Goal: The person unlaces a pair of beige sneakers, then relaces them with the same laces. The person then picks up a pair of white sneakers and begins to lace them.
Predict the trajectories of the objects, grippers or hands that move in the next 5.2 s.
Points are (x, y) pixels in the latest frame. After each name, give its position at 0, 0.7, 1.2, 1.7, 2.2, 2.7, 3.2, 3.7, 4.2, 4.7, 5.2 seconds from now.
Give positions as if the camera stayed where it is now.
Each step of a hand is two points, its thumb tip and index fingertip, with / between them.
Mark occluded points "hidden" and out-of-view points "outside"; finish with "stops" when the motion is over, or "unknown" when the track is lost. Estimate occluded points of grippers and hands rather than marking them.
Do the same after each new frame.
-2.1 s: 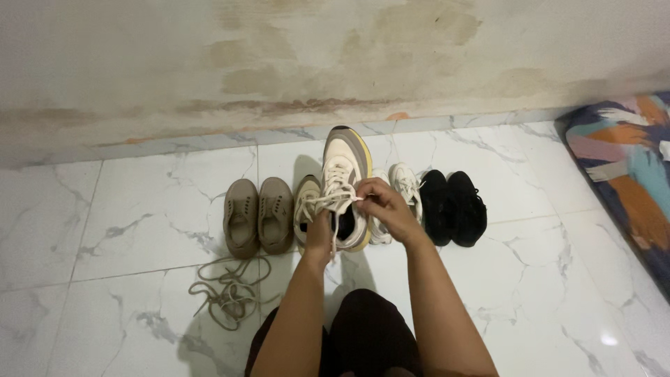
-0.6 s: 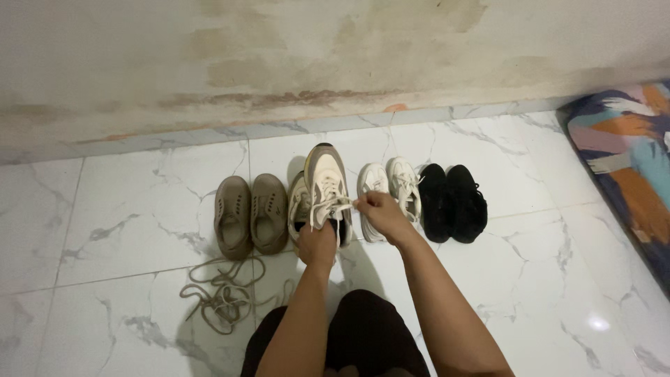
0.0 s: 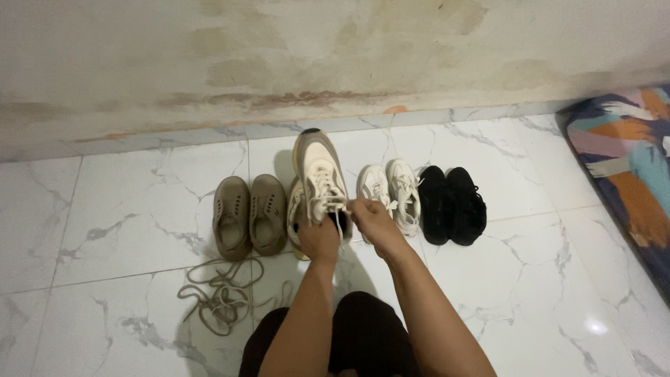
cream and grey sneaker with yellow sole: (322, 184) (317, 165) (313, 162) (304, 172) (316, 173) (343, 171) (341, 170) (350, 175) (350, 169) (328, 177) (339, 182)
cream shoelace: (329, 197) (322, 183) (318, 177) (317, 178) (320, 187) (342, 184) (342, 178) (347, 180) (345, 178) (324, 187) (328, 184)
left hand: (320, 207)/(314, 208) (318, 195)/(307, 191) (321, 194)/(322, 188) (309, 204)/(309, 196) (328, 214)/(311, 197) (332, 213)/(327, 188) (340, 214)/(334, 186) (312, 210)/(294, 207) (320, 200)/(312, 194) (318, 210)/(310, 207) (316, 201)/(312, 198)
right hand: (350, 201)/(349, 216) (359, 230)/(377, 249) (343, 188)/(344, 172) (445, 166)/(426, 170) (340, 188)/(341, 176) (373, 177)/(374, 176) (372, 174)/(372, 174) (376, 176)/(377, 176) (374, 184)/(374, 180) (326, 187)/(327, 185) (333, 176)/(334, 180)

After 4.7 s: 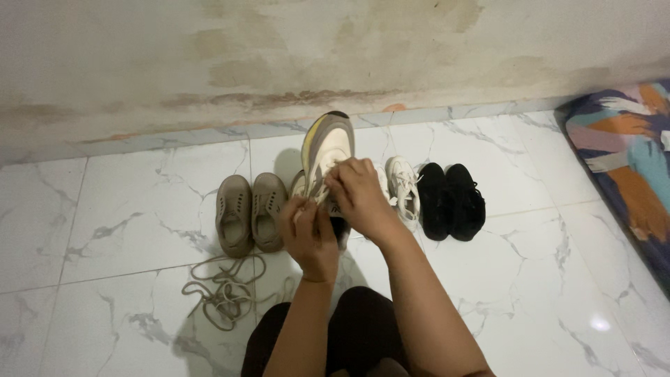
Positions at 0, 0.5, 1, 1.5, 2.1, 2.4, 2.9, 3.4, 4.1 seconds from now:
cream and grey sneaker with yellow sole: (329, 174) (340, 179) (342, 187) (337, 184) (332, 189) (334, 186) (337, 185) (335, 175) (337, 167)
cream shoelace: (326, 183) (329, 181) (334, 175) (330, 176) (329, 181) (330, 181) (331, 177) (329, 173) (330, 169)
left hand: (319, 206)/(311, 204) (318, 198)/(313, 195) (314, 190)/(315, 195) (318, 193)/(319, 197) (322, 191)/(321, 199) (320, 191)/(320, 196) (321, 182)/(320, 190) (314, 178)/(313, 183) (318, 183)/(315, 187)
right hand: (327, 184)/(328, 182) (333, 173)/(335, 177) (329, 194)/(330, 184) (322, 200)/(323, 186) (334, 198)/(333, 185) (330, 197)/(334, 188) (335, 194)/(334, 188) (344, 200)/(339, 196) (337, 193)/(340, 196)

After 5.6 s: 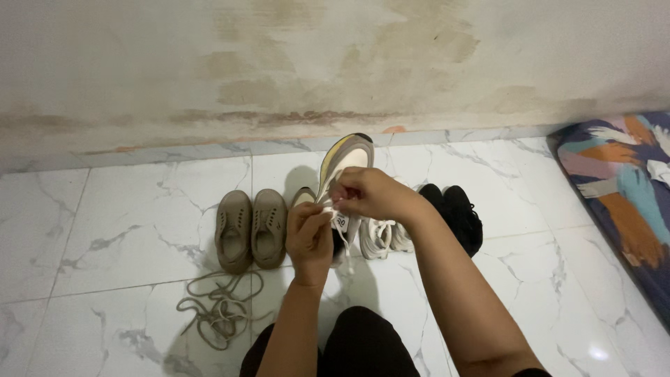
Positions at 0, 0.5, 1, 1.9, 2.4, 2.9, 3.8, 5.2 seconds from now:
cream and grey sneaker with yellow sole: (339, 197) (331, 186) (339, 187) (337, 189) (333, 192) (337, 189) (322, 192) (329, 178)
cream shoelace: (332, 207) (327, 192) (330, 200) (339, 180) (330, 199) (339, 180) (326, 182) (330, 182)
left hand: (329, 219)/(331, 216) (322, 206)/(322, 205) (328, 208)/(328, 206) (326, 206)/(327, 205) (323, 209)/(322, 207) (326, 209)/(325, 210) (301, 207)/(294, 207) (325, 198)/(316, 191)
right hand: (339, 207)/(340, 201) (339, 176)/(342, 169) (337, 200)/(321, 190) (356, 145)/(357, 141) (328, 200)/(323, 190) (371, 151)/(360, 135) (364, 175)/(369, 168) (341, 184)/(342, 178)

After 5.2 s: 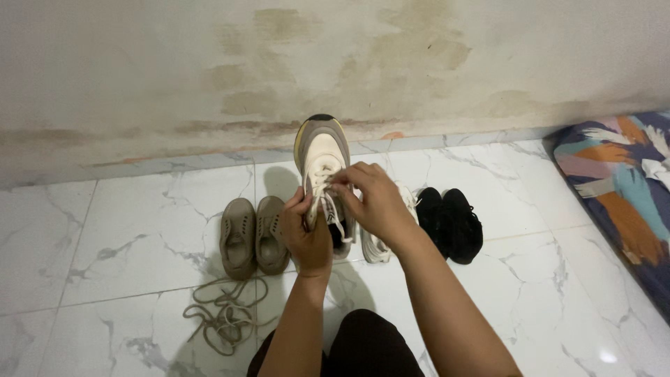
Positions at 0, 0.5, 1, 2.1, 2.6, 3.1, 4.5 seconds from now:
left hand: (320, 204)/(311, 198) (317, 200)/(309, 198) (318, 199)/(308, 195) (314, 191)/(306, 178) (314, 200)/(304, 183) (328, 201)/(306, 191) (334, 201)/(303, 187)
right hand: (334, 191)/(336, 184) (339, 195)/(343, 190) (350, 190)/(349, 193) (354, 185)/(354, 187) (357, 193)/(360, 191) stops

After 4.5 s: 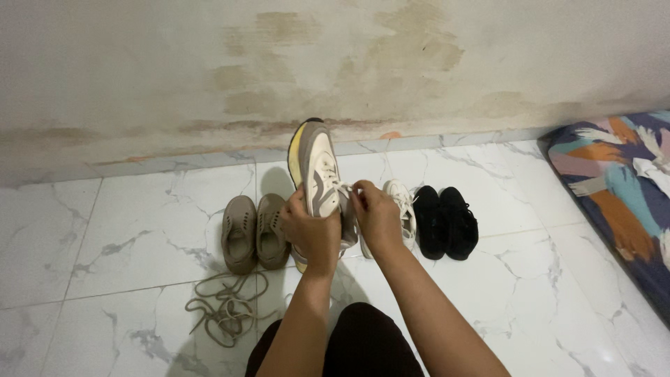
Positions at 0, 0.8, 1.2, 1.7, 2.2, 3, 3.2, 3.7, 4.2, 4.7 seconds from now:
cream and grey sneaker with yellow sole: (318, 184) (328, 178) (321, 184) (314, 175) (316, 180) (330, 181) (326, 179) (332, 181) (333, 185) (339, 188)
cream shoelace: (334, 186) (344, 182) (338, 184) (334, 180) (333, 184) (344, 185) (341, 183) (343, 198) (340, 194) (346, 197)
left hand: (333, 199)/(302, 185) (352, 198)/(308, 180) (350, 204)/(300, 187) (343, 196)/(294, 180) (347, 201)/(298, 189) (347, 203)/(311, 185) (348, 206)/(310, 185) (344, 207)/(314, 188) (342, 200)/(317, 184) (340, 207)/(320, 189)
right hand: (352, 194)/(356, 190) (359, 194)/(357, 193) (355, 201)/(358, 191) (351, 208)/(353, 197) (356, 218)/(356, 215) (354, 212)/(349, 198) (359, 214)/(350, 200) (347, 218)/(349, 213) (372, 194)/(370, 186) (361, 205)/(367, 207)

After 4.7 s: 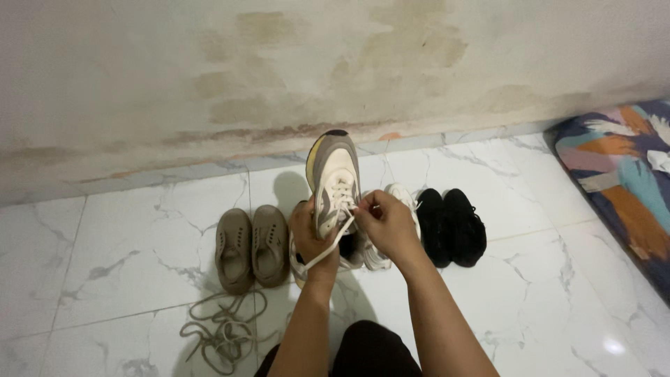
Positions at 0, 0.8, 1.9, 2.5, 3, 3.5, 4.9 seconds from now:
cream and grey sneaker with yellow sole: (335, 195) (337, 193) (326, 192) (310, 199) (327, 198) (334, 197) (337, 204)
cream shoelace: (342, 204) (342, 204) (334, 205) (320, 209) (332, 199) stops
left hand: (337, 214)/(315, 197) (333, 211)/(318, 191) (320, 211)/(304, 192) (309, 219)/(291, 201) (325, 218)/(310, 201) (326, 218)/(312, 200) (331, 222)/(316, 197)
right hand: (358, 212)/(365, 214) (361, 211)/(359, 209) (379, 217)/(375, 216) (396, 204)/(402, 211) (338, 217)/(343, 213) (344, 208)/(347, 204) (344, 212)/(341, 202)

